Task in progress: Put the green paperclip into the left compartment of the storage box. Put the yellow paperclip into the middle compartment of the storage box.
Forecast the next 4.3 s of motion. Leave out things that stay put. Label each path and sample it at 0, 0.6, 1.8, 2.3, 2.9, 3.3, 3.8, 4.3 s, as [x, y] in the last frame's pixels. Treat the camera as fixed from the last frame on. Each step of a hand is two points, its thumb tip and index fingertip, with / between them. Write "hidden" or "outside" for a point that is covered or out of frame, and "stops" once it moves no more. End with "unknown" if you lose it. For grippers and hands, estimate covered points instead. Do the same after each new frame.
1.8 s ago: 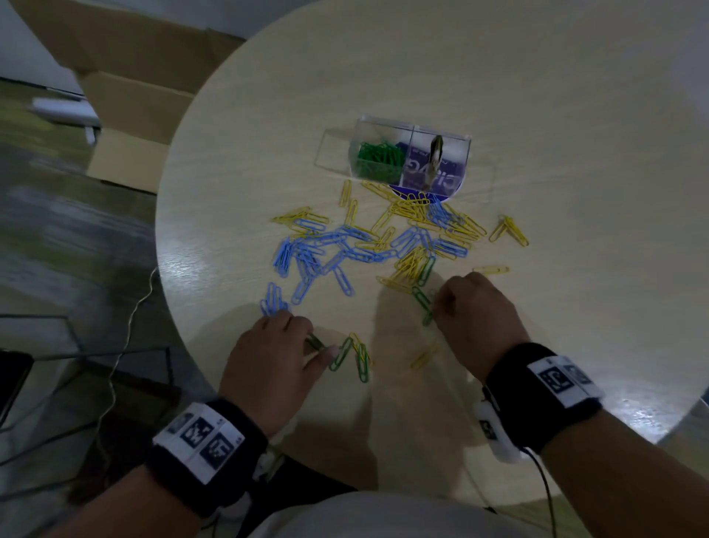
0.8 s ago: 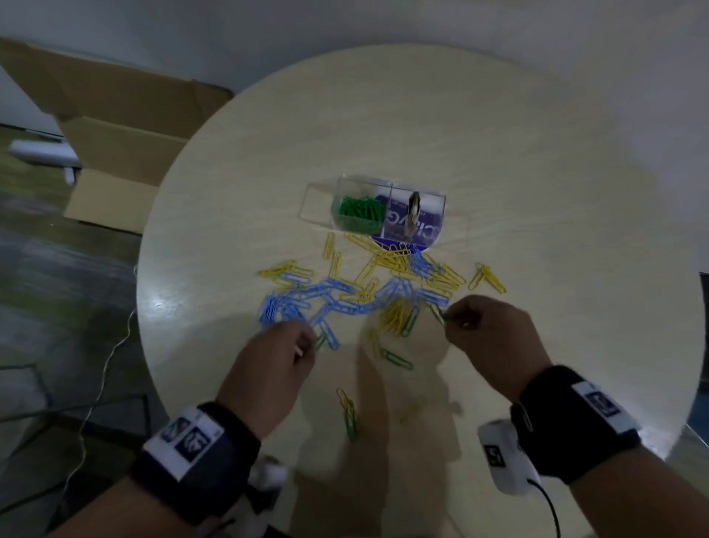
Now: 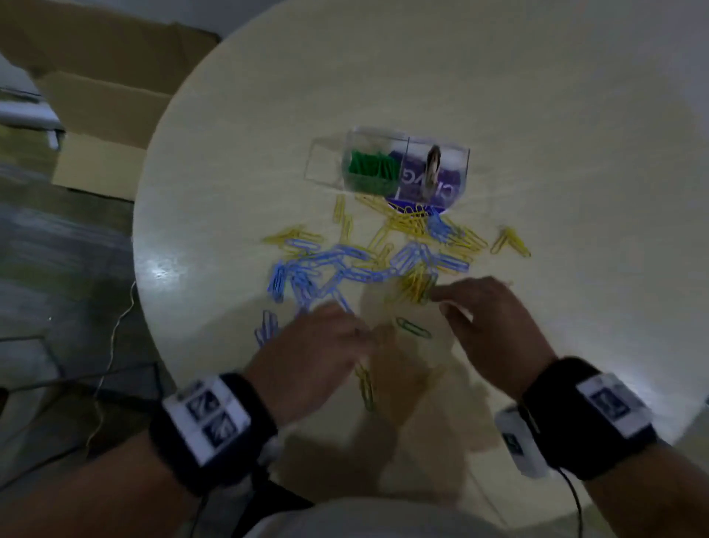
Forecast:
green paperclip: [366, 393] [366, 393] [346, 334] hidden hidden hidden hidden hidden
left hand: [357, 352]/[377, 346] [340, 357]/[356, 337] [344, 343]/[343, 337] [345, 150]/[353, 145] [349, 354]/[360, 307] [373, 275]/[389, 243] [344, 215]/[323, 219] [340, 231]/[343, 225]
right hand: [448, 303]/[430, 295] [453, 300]/[453, 302] [433, 362]/[432, 355] [405, 168]/[412, 181] [372, 377]/[382, 309] [399, 308]/[406, 262] [404, 222]/[434, 217] [409, 249]/[407, 240]

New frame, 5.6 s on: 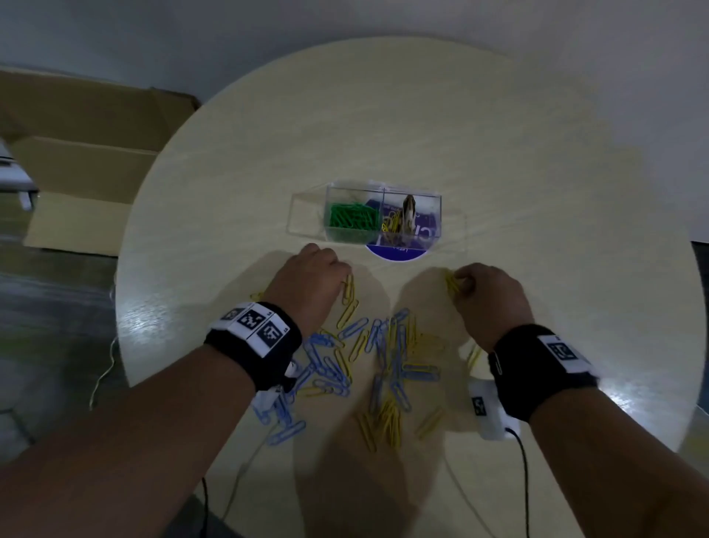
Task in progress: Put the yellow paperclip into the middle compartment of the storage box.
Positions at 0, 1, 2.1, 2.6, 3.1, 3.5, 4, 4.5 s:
small bunch of yellow paperclips: [452, 282] [443, 298] hidden hidden hidden hidden hidden hidden
small bunch of yellow paperclips: [271, 290] [271, 290] [271, 290] [271, 290] [259, 287] [251, 292] [279, 268] [368, 198]
left hand: [331, 288]/[341, 277] [358, 286]/[354, 279] [269, 331]/[276, 323] [282, 356]/[291, 342] [248, 297]/[246, 293] [232, 302]/[241, 291] [278, 273]/[275, 270] [363, 208]/[362, 194]
right hand: [462, 291]/[456, 280] [448, 307]/[449, 304] [419, 312]/[410, 302] [367, 424]/[366, 386] [330, 311]/[322, 295] [342, 302]/[346, 293] [330, 308]/[336, 293] [360, 306]/[356, 282]

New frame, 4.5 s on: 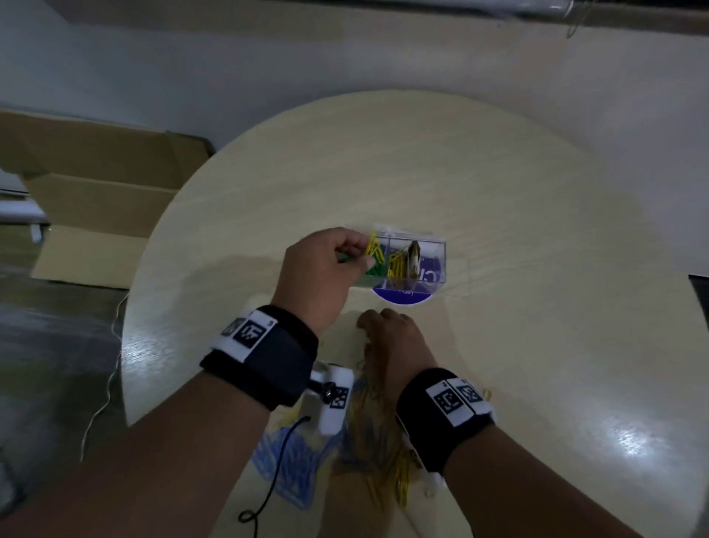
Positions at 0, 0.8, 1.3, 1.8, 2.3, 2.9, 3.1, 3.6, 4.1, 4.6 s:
blue paperclip: hidden hidden hidden hidden [390, 361] [390, 361] [399, 360] [418, 354] [442, 348] [442, 348]
blue paperclip: hidden hidden [372, 363] [341, 320] stops
left hand: [370, 258]/[369, 245] [288, 307]/[297, 304] [320, 364]/[327, 347] [358, 398]/[364, 354] [321, 415]/[340, 399] [319, 336]/[322, 329] [320, 340]/[326, 333] [321, 358]/[321, 341] [317, 359]/[309, 355] [352, 308]/[349, 308]
right hand: [367, 352]/[362, 327] [417, 280]/[414, 272] [433, 431]/[426, 399] [417, 434]/[408, 395] [434, 373]/[432, 364] [405, 357]/[394, 344] [413, 367]/[407, 355] [417, 346]/[412, 336] [383, 362]/[383, 352] [399, 366]/[394, 355]

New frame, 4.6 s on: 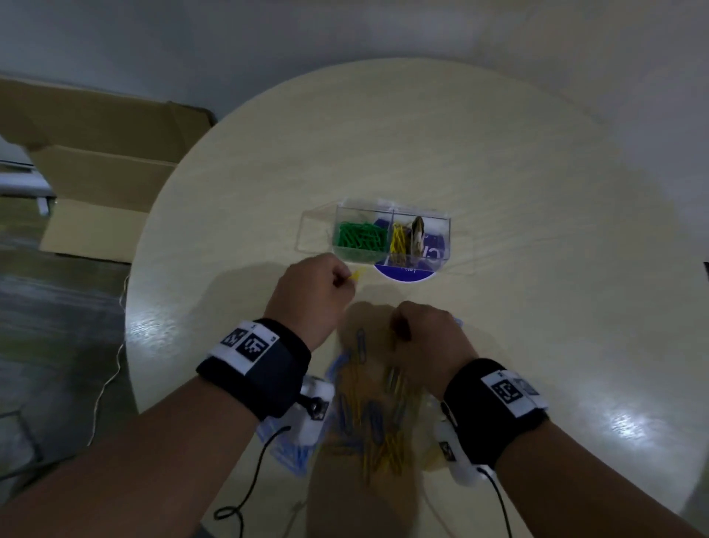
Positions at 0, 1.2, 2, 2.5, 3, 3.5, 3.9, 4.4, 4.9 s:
left hand: [353, 283]/[350, 283] [311, 372]/[317, 355] [343, 480]/[346, 415] [306, 384]/[310, 350] [266, 369]/[275, 354] [245, 342]/[245, 338] [320, 339]/[326, 327] [333, 354]/[338, 346] [324, 381]/[329, 366]
right hand: [399, 342]/[394, 331] [426, 290]/[426, 288] [401, 428]/[398, 381] [400, 413]/[393, 374] [420, 382]/[409, 362] [420, 357]/[420, 341] [427, 317]/[425, 309] [402, 303]/[406, 301] [414, 319]/[415, 317]

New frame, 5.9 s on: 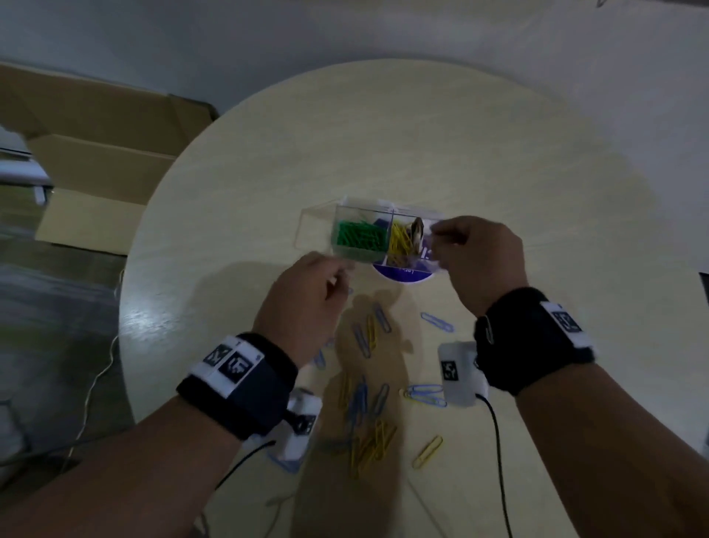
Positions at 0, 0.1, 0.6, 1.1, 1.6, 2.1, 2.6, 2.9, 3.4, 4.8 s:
bunch of yellow paperclips: [374, 444] [374, 444] [374, 444] [374, 444] [374, 444] [374, 444] [374, 444] [354, 429] [353, 430] hidden
yellow paperclip: [475, 387] [475, 387] [475, 387] [462, 395] hidden hidden hidden hidden hidden hidden
left hand: [345, 273]/[356, 263] [347, 346]/[363, 339] [340, 418]/[349, 388] [330, 379]/[327, 384] [307, 375]/[311, 370] [326, 462]/[336, 455] [332, 425]/[335, 418] [343, 456]/[339, 438] [339, 452]/[342, 436] [348, 238]/[357, 231]
right hand: [437, 237]/[430, 233] [444, 293]/[438, 287] [406, 418]/[408, 373] [475, 409]/[467, 397] [406, 383]/[402, 375] [443, 433]/[437, 425] [423, 437]/[430, 424] [412, 446]/[423, 433] [422, 458]/[423, 455] [437, 229]/[433, 225]

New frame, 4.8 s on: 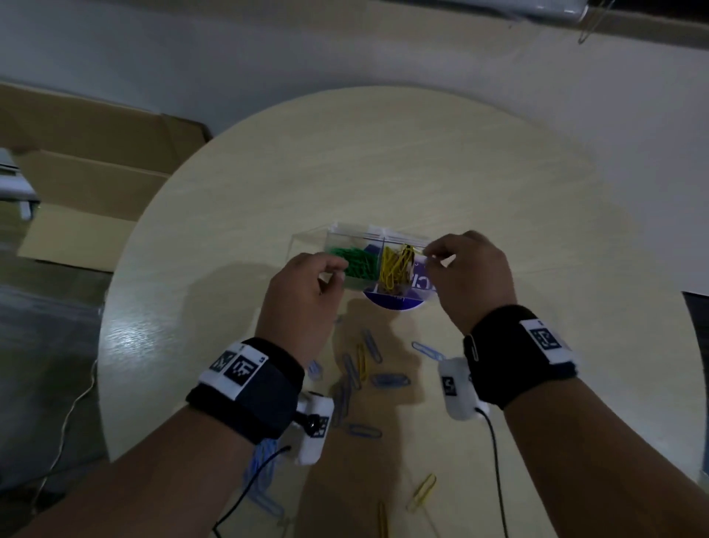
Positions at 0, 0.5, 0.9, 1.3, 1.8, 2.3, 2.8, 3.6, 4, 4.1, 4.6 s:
yellow paperclip: [382, 519] [382, 519] [382, 519] [382, 519] [382, 519] [382, 519] [402, 502] hidden hidden hidden hidden
left hand: [338, 270]/[347, 262] [343, 278]/[345, 270] [339, 277]/[345, 271] [337, 277]/[344, 272] [315, 398]/[331, 383] [280, 461]/[288, 447] [325, 411]/[330, 409] [326, 381]/[342, 371] [302, 386]/[307, 376] [308, 389]/[306, 383] [312, 376]/[310, 377]
right hand: [428, 260]/[423, 255] [416, 260]/[417, 251] [422, 255]/[405, 249] [396, 269]/[398, 265] [421, 437]/[412, 431] [421, 515]/[416, 508] outside/[400, 518] [437, 385]/[426, 377] [361, 365]/[367, 358] [360, 370]/[363, 354] [392, 408]/[381, 396]

